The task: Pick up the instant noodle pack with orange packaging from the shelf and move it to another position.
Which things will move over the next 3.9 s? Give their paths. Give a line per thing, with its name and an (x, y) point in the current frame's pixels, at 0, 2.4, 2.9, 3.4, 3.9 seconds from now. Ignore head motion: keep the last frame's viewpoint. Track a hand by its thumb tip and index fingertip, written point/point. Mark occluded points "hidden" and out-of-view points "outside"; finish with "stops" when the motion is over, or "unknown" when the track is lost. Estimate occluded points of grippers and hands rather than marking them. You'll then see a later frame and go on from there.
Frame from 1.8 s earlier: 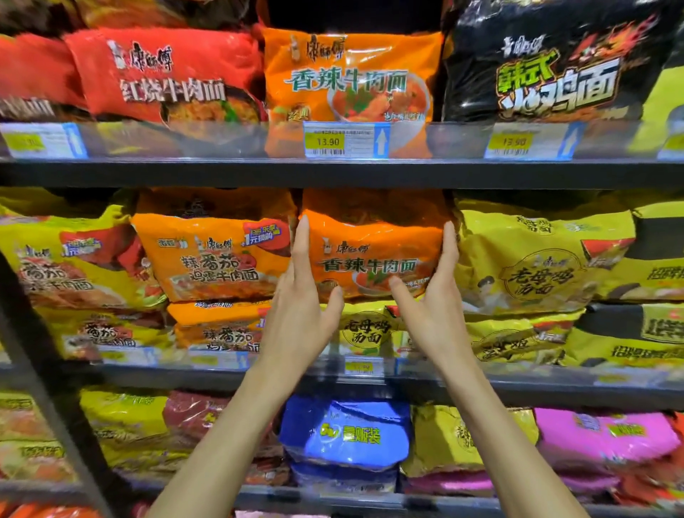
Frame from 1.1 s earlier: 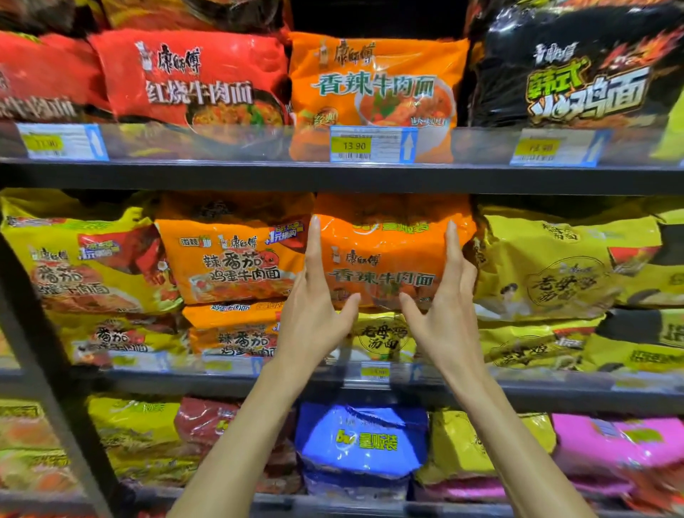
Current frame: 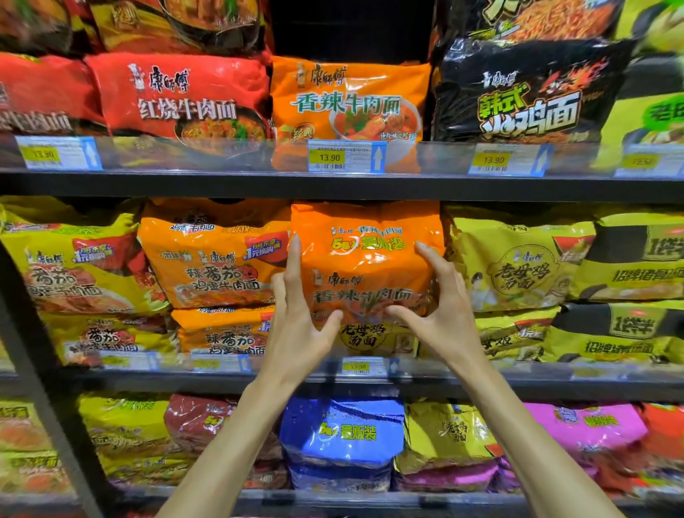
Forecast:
orange instant noodle pack: (367, 262) hidden hidden outside outside

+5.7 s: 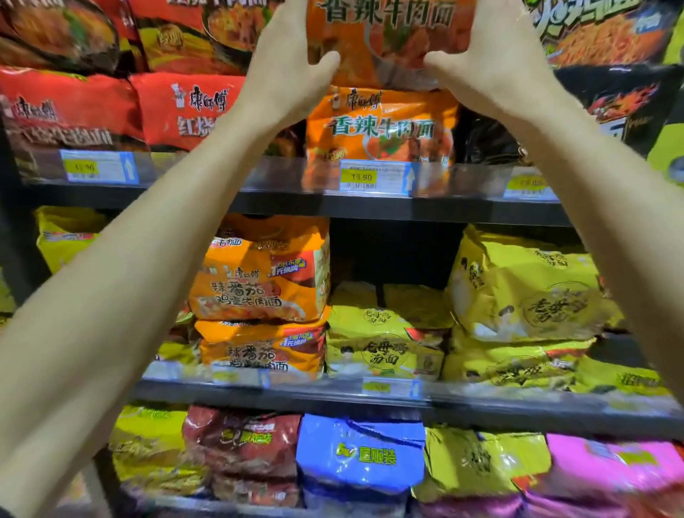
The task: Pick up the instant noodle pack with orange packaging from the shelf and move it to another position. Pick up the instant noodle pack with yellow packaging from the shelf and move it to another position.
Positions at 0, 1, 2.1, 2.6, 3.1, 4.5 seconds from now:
yellow instant noodle pack: (481, 466) (481, 466) (481, 466) (481, 466) (480, 461) outside

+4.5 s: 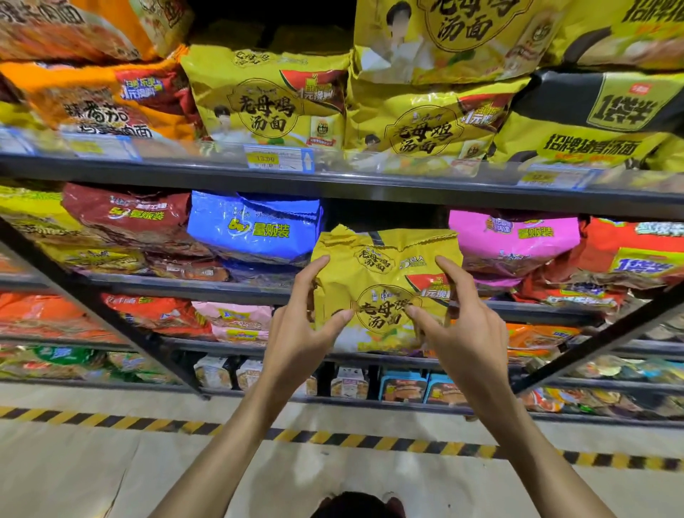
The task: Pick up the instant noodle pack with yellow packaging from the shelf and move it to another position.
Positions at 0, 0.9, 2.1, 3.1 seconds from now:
yellow instant noodle pack: (385, 290) (189, 12) outside outside
left hand: (349, 312)/(332, 258) (94, 67)/outside (164, 60)/outside outside
right hand: (407, 306)/(438, 256) (250, 33)/outside (316, 57)/outside (291, 4)/outside

